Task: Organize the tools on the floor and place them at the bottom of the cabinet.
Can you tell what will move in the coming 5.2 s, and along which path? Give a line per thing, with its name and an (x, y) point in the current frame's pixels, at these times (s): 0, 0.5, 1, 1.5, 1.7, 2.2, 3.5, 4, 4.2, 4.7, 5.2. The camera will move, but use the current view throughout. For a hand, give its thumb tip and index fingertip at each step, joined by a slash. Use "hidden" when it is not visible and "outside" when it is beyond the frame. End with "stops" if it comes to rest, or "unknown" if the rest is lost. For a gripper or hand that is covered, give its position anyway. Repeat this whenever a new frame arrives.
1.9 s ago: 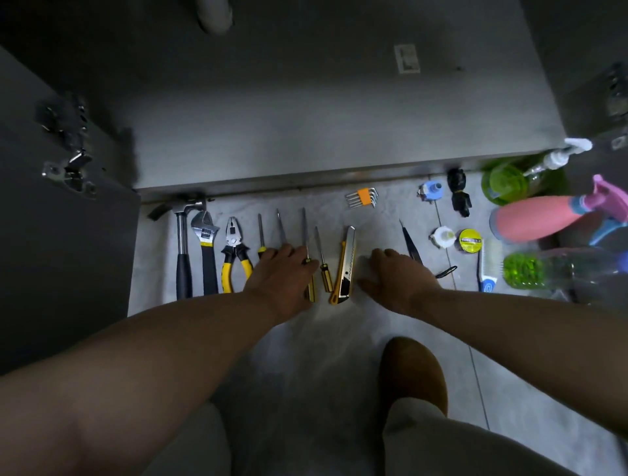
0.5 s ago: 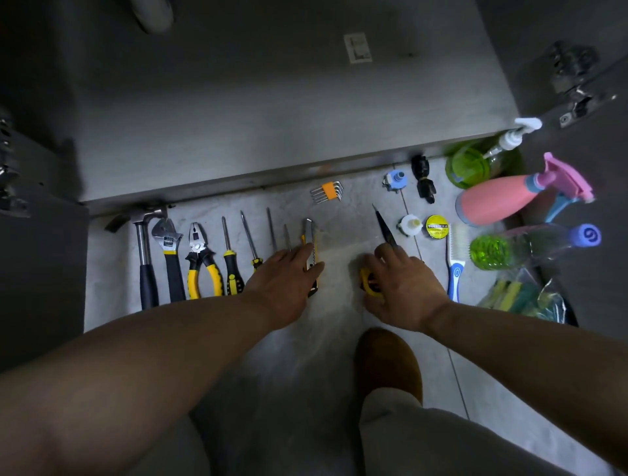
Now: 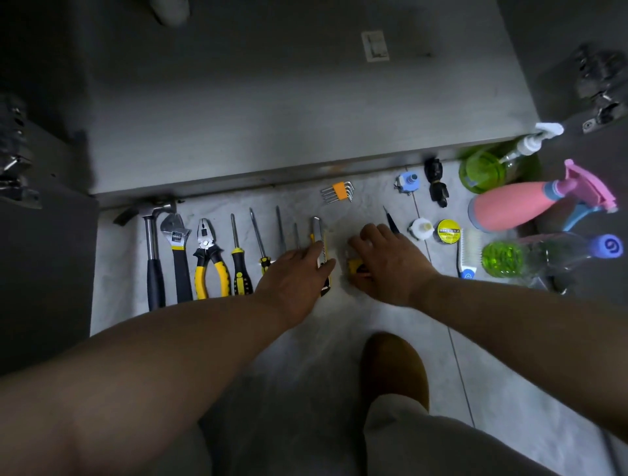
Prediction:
claw hammer with black grip: (153, 255) (153, 255) (153, 255) (148, 246) (154, 263) (168, 270) (200, 264) (203, 208) (251, 157) hidden hidden
adjustable wrench: (180, 257) (180, 257) (180, 257) (180, 257) (180, 257) (180, 257) (180, 266) (171, 252) (144, 169) hidden (139, 20)
small yellow screwdriver: (296, 238) (298, 252) stops
yellow utility knife: (320, 252) (313, 263) stops
hex key set in orange holder: (339, 191) (343, 197) (353, 207) (362, 216) stops
left hand: (314, 285)/(335, 250) (306, 279)/(313, 242) (232, 250)/(225, 230) (151, 277)/(141, 258) (154, 281)/(140, 269) (185, 283)/(181, 280) (188, 299)/(182, 296) (202, 280)/(194, 281) (193, 228)/(198, 224) unknown
right hand: (351, 277)/(351, 240) (343, 236)/(342, 196) (317, 244)/(308, 216) (229, 277)/(236, 282) (227, 278)/(233, 283) (201, 282)/(209, 287) (220, 306)/(222, 300) (235, 251)/(241, 255) (255, 209)/(260, 222) unknown

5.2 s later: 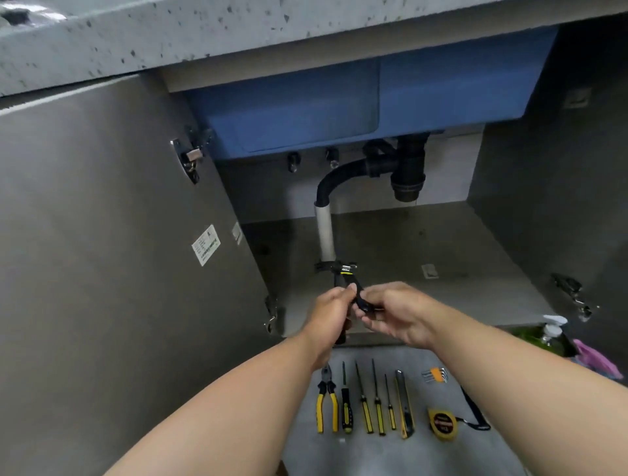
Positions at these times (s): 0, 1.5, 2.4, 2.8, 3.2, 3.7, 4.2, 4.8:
claw hammer with black grip: (339, 292) (290, 295) stops
adjustable wrench: (355, 289) (327, 303) (325, 303) (312, 304) (304, 294) stops
left hand: (354, 284)/(358, 301) (292, 308)/(286, 289) (309, 297)/(308, 296) (312, 305)/(319, 303) (308, 309)/(309, 289) (299, 309)/(304, 299) (330, 369)/(337, 354) (336, 421)/(333, 395)
right hand: (360, 296)/(349, 297) (333, 317)/(328, 314) (330, 317)/(325, 312) (327, 312)/(329, 308) (329, 319)/(330, 312) (334, 325)/(332, 318) (342, 358)/(341, 365) (341, 420)/(336, 406)

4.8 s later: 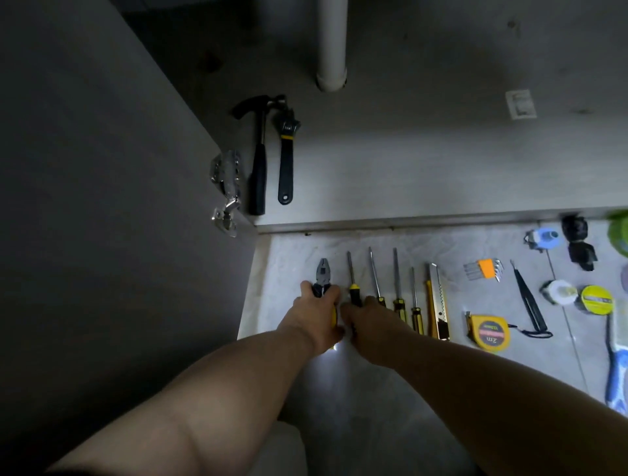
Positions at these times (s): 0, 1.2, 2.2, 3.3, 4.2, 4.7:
yellow-handled pliers: (323, 292) (313, 155) stops
screwdriver with thick black and yellow grip: (355, 294) (369, 153) (345, 155) (337, 152) stops
long yellow striped screwdriver: (379, 292) (379, 292) (379, 292) (377, 300) (387, 145) (367, 157)
long yellow striped screwdriver: (398, 294) (398, 294) (398, 294) (399, 299) (426, 181) (392, 160)
left hand: (344, 331)/(339, 297) (333, 173)/(314, 149) (321, 198)/(327, 155) (382, 325)/(384, 310) (394, 195)/(405, 170) (375, 200)/(376, 178)
right hand: (352, 333)/(343, 313) (363, 186)/(355, 174) (352, 191)/(339, 161) (396, 319)/(414, 315) (424, 209)/(431, 219) (390, 182)/(405, 187)

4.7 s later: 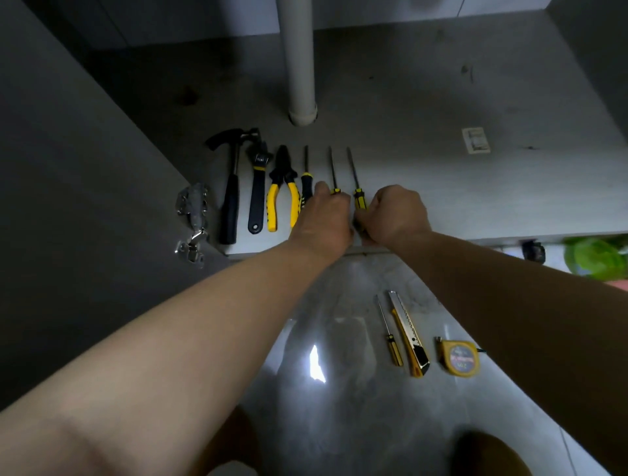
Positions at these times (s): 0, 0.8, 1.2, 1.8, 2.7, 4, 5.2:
long yellow striped screwdriver: (336, 187) (330, 185) (323, 181) stops
long yellow striped screwdriver: (358, 191) (348, 184) (344, 182) stops
small yellow screwdriver: (389, 334) (389, 334) (389, 334) (389, 334) (384, 335) (366, 191) (363, 187)
yellow utility knife: (408, 334) (408, 334) (408, 334) (408, 334) (409, 333) (417, 178) (388, 182)
left hand: (343, 229)/(344, 208) (330, 223)/(336, 186) (322, 219)/(323, 189) (332, 218)/(323, 188) (378, 369)/(384, 342) (370, 213)/(368, 194) (344, 232)/(348, 189)
right hand: (357, 212)/(372, 216) (352, 218)/(349, 196) (352, 217)/(347, 185) (354, 221)/(362, 187) (412, 350)/(420, 343) (415, 181)/(428, 182) (365, 220)/(360, 197)

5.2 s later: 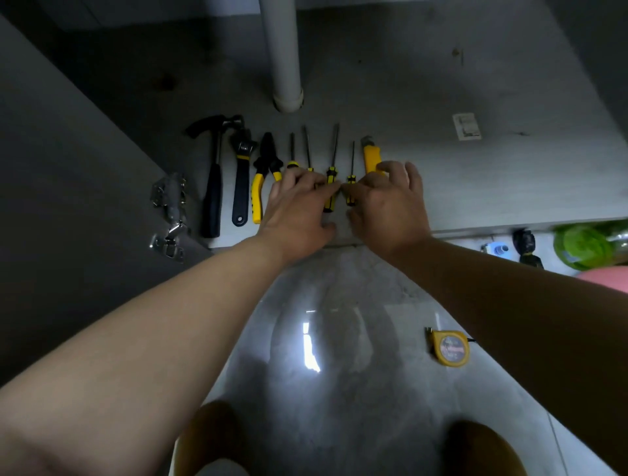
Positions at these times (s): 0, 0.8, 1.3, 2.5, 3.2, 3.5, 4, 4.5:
yellow tape measure: (450, 347) (450, 347) (450, 347) (480, 281) (402, 134) (396, 121) stops
hex key set in orange holder: hidden hidden (449, 286) (418, 324) (337, 113) (347, 111) stops
left hand: (333, 223)/(336, 179) (337, 210)/(338, 178) (418, 324)/(434, 307) (422, 321)/(429, 313) (342, 123)/(334, 101) (353, 116)/(351, 95) (349, 121)/(357, 82) (425, 202)/(429, 182)
right hand: (353, 211)/(349, 186) (365, 204)/(359, 192) (481, 319)/(462, 300) (470, 309)/(481, 271) (396, 144)/(405, 118) (409, 142)/(404, 114) (416, 164)/(416, 124) (485, 246)/(471, 234)

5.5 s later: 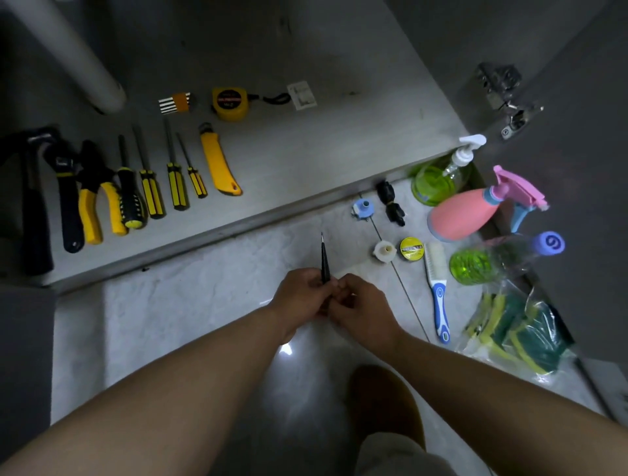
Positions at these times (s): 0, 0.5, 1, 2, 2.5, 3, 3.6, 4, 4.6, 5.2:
slim black pointed tool: (325, 267) (268, 156) (249, 154) stops
white plastic valve cartridge: (385, 251) (385, 251) (385, 251) (302, 260) (290, 237) (247, 176) (259, 172) (288, 155) stops
blue plastic valve cartridge: (363, 208) (363, 208) (363, 208) (359, 206) (348, 252) (281, 121) (264, 114) stops
tape roll with yellow label: (411, 248) (411, 248) (411, 248) (411, 248) (411, 248) (411, 248) (411, 248) (411, 248) (404, 237) (365, 261)
left hand: (338, 281)/(337, 290) (237, 198)/(242, 172) (228, 217)/(233, 185) (314, 264)/(310, 252) (299, 246)/(293, 225) (252, 184)/(244, 162) (261, 182)/(246, 159) (245, 210)/(257, 196) (274, 239)/(268, 221) (361, 267)/(348, 247)
right hand: (327, 304)/(334, 300) (263, 180)/(280, 180) (296, 200)/(300, 204) (353, 227)/(351, 224) (349, 248)/(350, 243) (284, 113)/(278, 111) (258, 155)/(254, 162) (284, 140)/(285, 142) (395, 246)/(389, 239) (362, 272)/(371, 241)

